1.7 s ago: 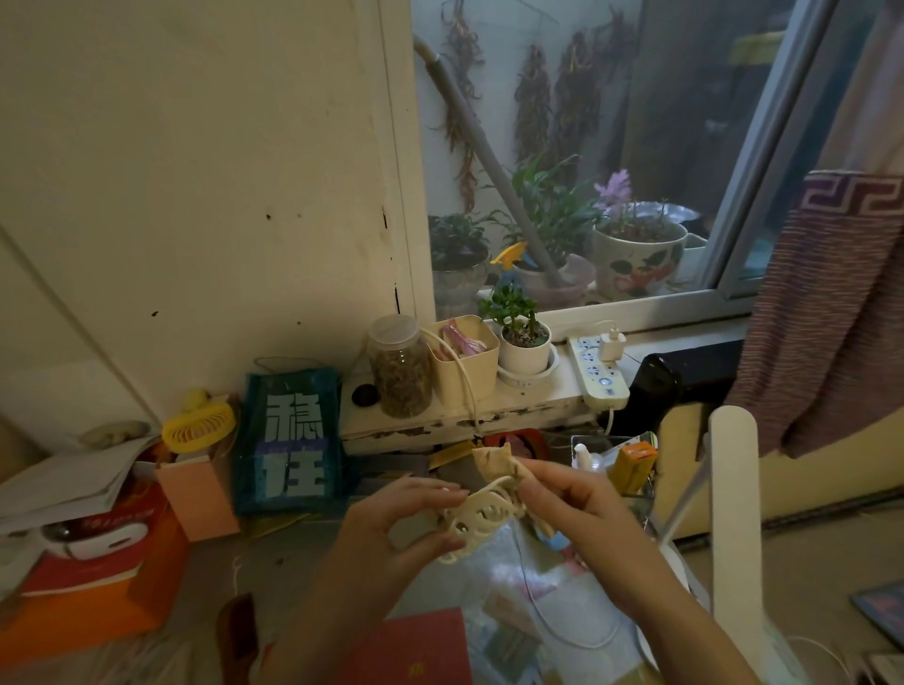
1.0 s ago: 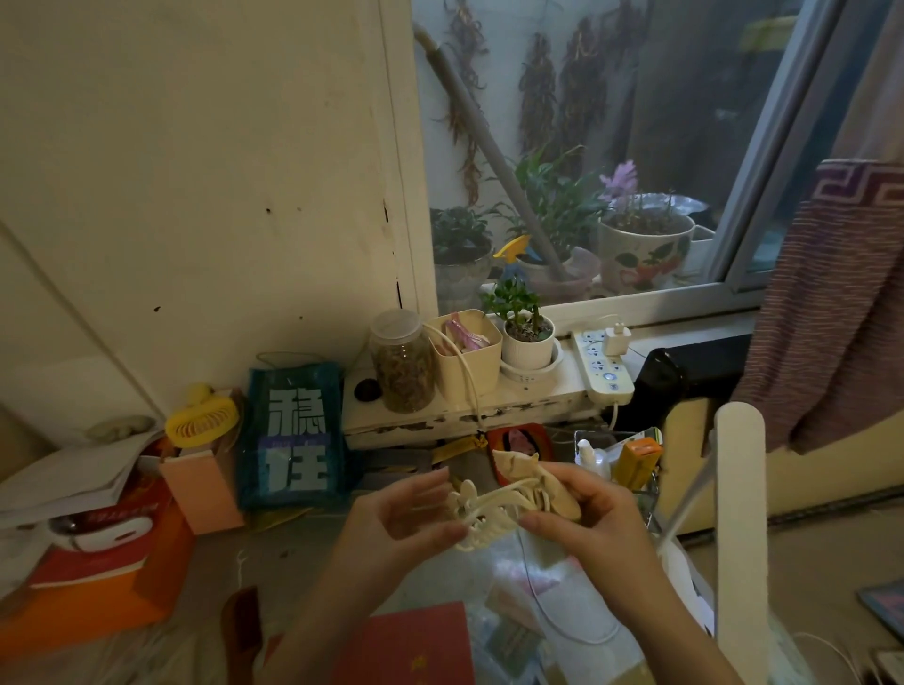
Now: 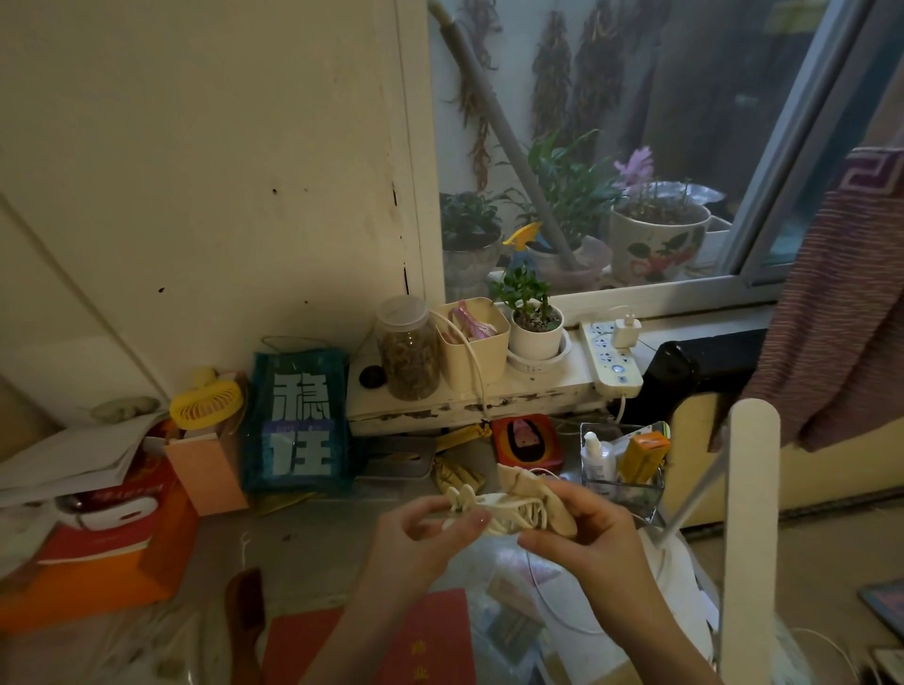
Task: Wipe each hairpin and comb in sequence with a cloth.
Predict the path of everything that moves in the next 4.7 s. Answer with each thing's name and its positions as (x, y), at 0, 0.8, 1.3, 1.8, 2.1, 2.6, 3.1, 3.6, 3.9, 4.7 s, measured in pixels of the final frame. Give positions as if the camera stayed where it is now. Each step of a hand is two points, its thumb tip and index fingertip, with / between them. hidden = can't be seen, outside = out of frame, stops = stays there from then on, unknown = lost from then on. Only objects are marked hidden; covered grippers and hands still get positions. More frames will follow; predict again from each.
cream claw hair clip: (492, 511) (477, 526) (475, 513) (469, 526) (458, 516) (454, 527) (451, 543) (448, 567) (421, 603) (292, 640)
beige wiping cloth: (540, 497) (497, 491) (507, 492) (504, 480) (483, 507) (492, 535) (486, 547) (499, 552) (458, 596) (303, 636)
left hand: (489, 517)/(469, 496) (479, 562)/(466, 481) (462, 507)/(461, 467) (460, 528)/(454, 484) (452, 514)/(441, 481) (443, 523)/(434, 493) (438, 545)/(431, 510) (430, 573)/(425, 537) (408, 608)/(406, 576) (267, 624)/(267, 615)
right hand: (520, 555)/(517, 492) (496, 521)/(479, 494) (484, 542)/(479, 497) (514, 491)/(496, 469) (493, 531)/(481, 498) (507, 546)/(487, 518) (489, 553)/(475, 527) (505, 560)/(489, 534) (436, 635)/(433, 577) (281, 664)/(288, 624)

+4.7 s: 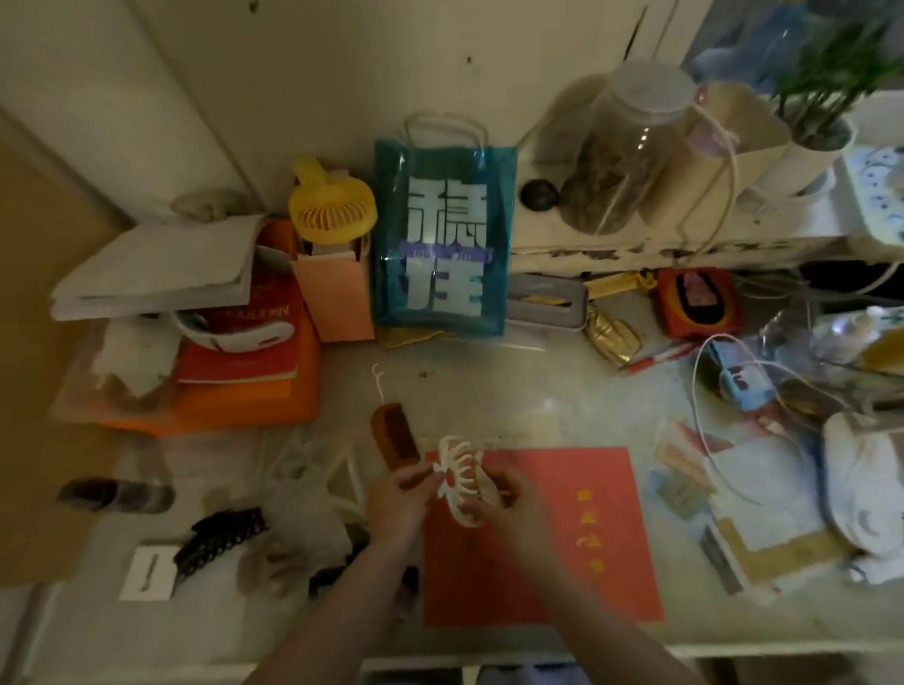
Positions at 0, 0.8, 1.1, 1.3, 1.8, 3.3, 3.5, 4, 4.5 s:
cream claw hair clip: (458, 480) (442, 484) stops
beige wiping cloth: (489, 487) (474, 482) (485, 461) (492, 450) (505, 453) (247, 565) (148, 614) (82, 648) (93, 625)
left hand: (445, 470)/(440, 460) (418, 465)/(408, 454) (435, 459)/(422, 426) (466, 449)/(463, 427) (495, 461)/(501, 447) (198, 574)/(213, 567) (90, 630)/(97, 622) (13, 655)/(12, 648) (42, 631)/(42, 627)
right hand: (466, 508)/(473, 475) (461, 475)/(463, 471) (480, 460)/(483, 466) (496, 462)/(495, 457) (512, 512)/(523, 459) (207, 607)/(212, 543) (126, 627)/(128, 598) (71, 619)/(88, 619) (82, 591)/(93, 587)

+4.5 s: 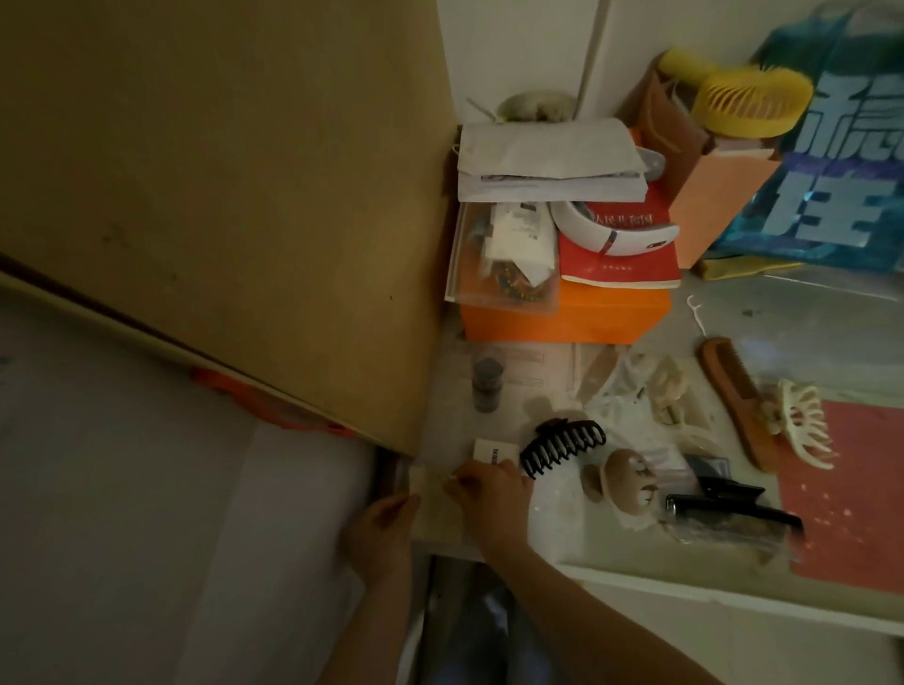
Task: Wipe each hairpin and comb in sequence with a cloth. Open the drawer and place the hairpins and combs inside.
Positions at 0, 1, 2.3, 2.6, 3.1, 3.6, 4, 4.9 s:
white desk drawer: hidden hidden (503, 575) (503, 575) (499, 549) (499, 540) (493, 560) (493, 614)
left hand: (414, 501)/(411, 497) (453, 509)/(434, 482) (493, 566)/(473, 545) (482, 535)/(473, 528) (484, 524)/(479, 524) (488, 545)/(492, 557) (483, 608)/(486, 623) outside
right hand: (450, 471)/(451, 470) (504, 515)/(522, 481) (524, 586)/(526, 570) (509, 562)/(505, 550) (509, 540)/(509, 526) (516, 551)/(514, 558) (520, 612)/(519, 616) outside

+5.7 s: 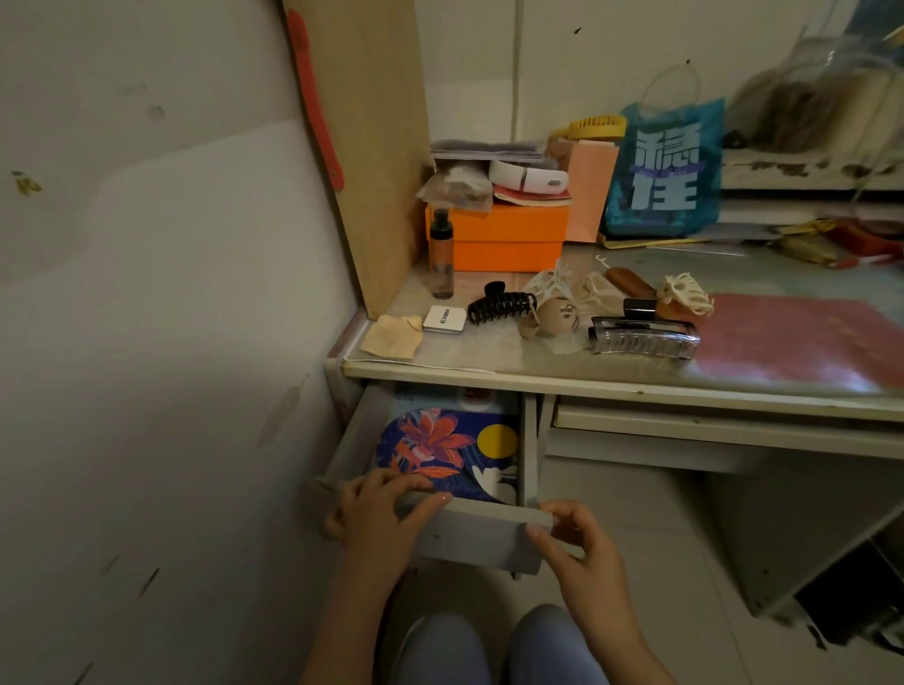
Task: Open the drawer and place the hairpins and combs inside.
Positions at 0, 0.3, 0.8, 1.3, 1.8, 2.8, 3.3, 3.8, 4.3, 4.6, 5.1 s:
white square compact with logo: (445, 319) (445, 319) (445, 319) (445, 319) (446, 325) (475, 450) (482, 492) stops
left hand: (444, 496)/(435, 492) (441, 484)/(431, 492) (435, 419)/(424, 415) (447, 333)/(437, 293) (450, 338)/(447, 302) (480, 473)/(482, 424) (477, 508)/(484, 478) (477, 432)/(475, 424) (492, 302)/(493, 278) (503, 288)/(496, 267) (491, 284)/(488, 286)
right hand: (527, 532)/(533, 518) (533, 530)/(535, 522) (513, 450)/(515, 429) (467, 342)/(475, 313) (470, 337)/(478, 311) (498, 470)/(493, 421) (514, 473)/(510, 433) (517, 470)/(512, 430) (515, 478)/(510, 432) (512, 487)/(514, 425) (519, 466)/(518, 423)

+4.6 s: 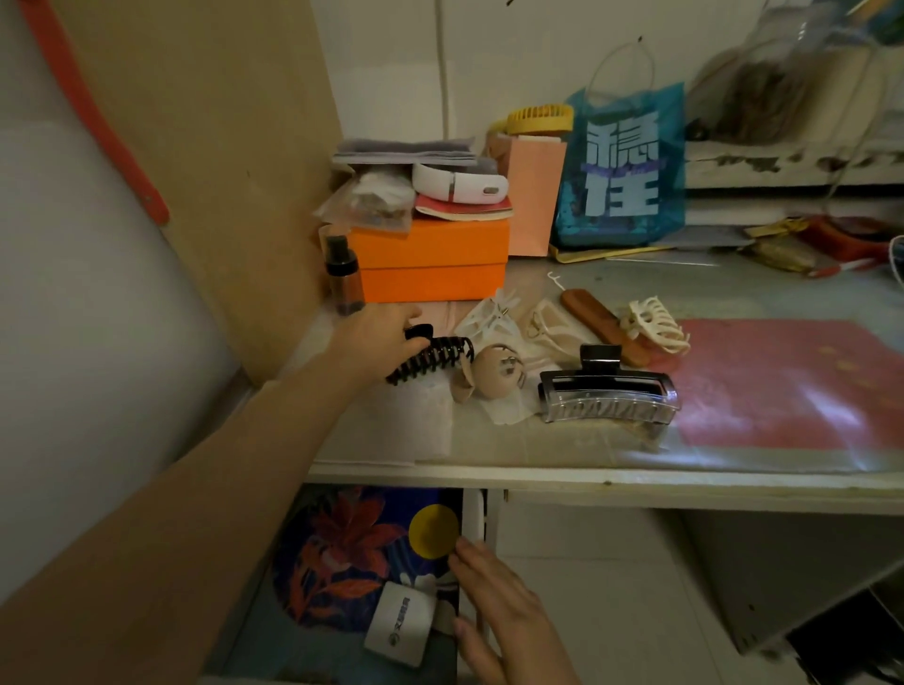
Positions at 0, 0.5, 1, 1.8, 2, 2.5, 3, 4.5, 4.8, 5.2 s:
black claw hair clip: (431, 356) (417, 367) (366, 488) (400, 629) (397, 646) stops
round tan hair clip: (493, 371) (493, 371) (493, 371) (493, 371) (493, 371) (493, 371) (495, 368) (328, 581) (341, 597) (339, 611)
left hand: (427, 334)/(419, 304) (408, 333)/(405, 334) (366, 454)/(361, 445) (404, 602)/(409, 590) (403, 619)/(409, 603) (419, 474)/(426, 466) (495, 375)/(481, 323) (298, 601)/(306, 565) (311, 610)/(327, 580) (320, 594)/(336, 562)
right hand: (442, 632)/(441, 541) (446, 614)/(444, 542) (448, 620)/(441, 553) (446, 613)/(442, 550) (450, 616)/(444, 552) (447, 619)/(443, 552) (437, 627)/(441, 553) (450, 621)/(445, 558) stops

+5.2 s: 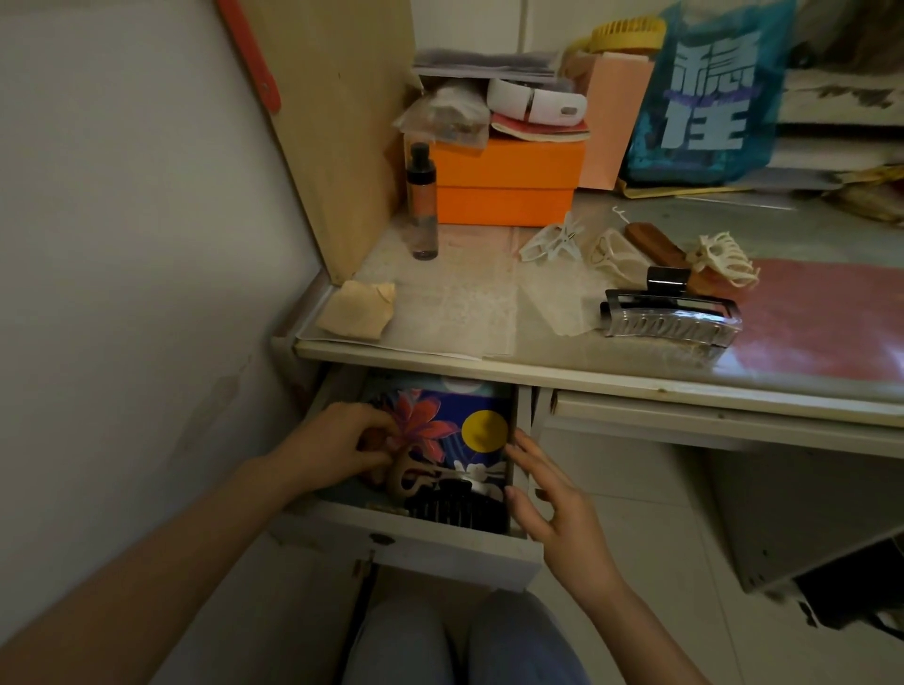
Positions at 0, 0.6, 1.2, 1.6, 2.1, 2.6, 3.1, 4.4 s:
large black and clear hair clip: (671, 315) (671, 315) (684, 311) (665, 322) (499, 331) (400, 406) (393, 476) (394, 487)
left hand: (390, 462)/(403, 440) (590, 374)/(595, 334) (700, 308)/(688, 255) (656, 281)/(667, 264) (486, 293)/(495, 284) (393, 383)/(405, 368) (398, 454)/(411, 441) (529, 594)/(517, 564)
right hand: (504, 490)/(501, 444) (495, 485)/(495, 439) (506, 491)/(486, 444) (515, 477)/(505, 429) (503, 483)/(504, 435) (506, 489)/(502, 444) (505, 489)/(500, 444) (590, 339)/(578, 317)

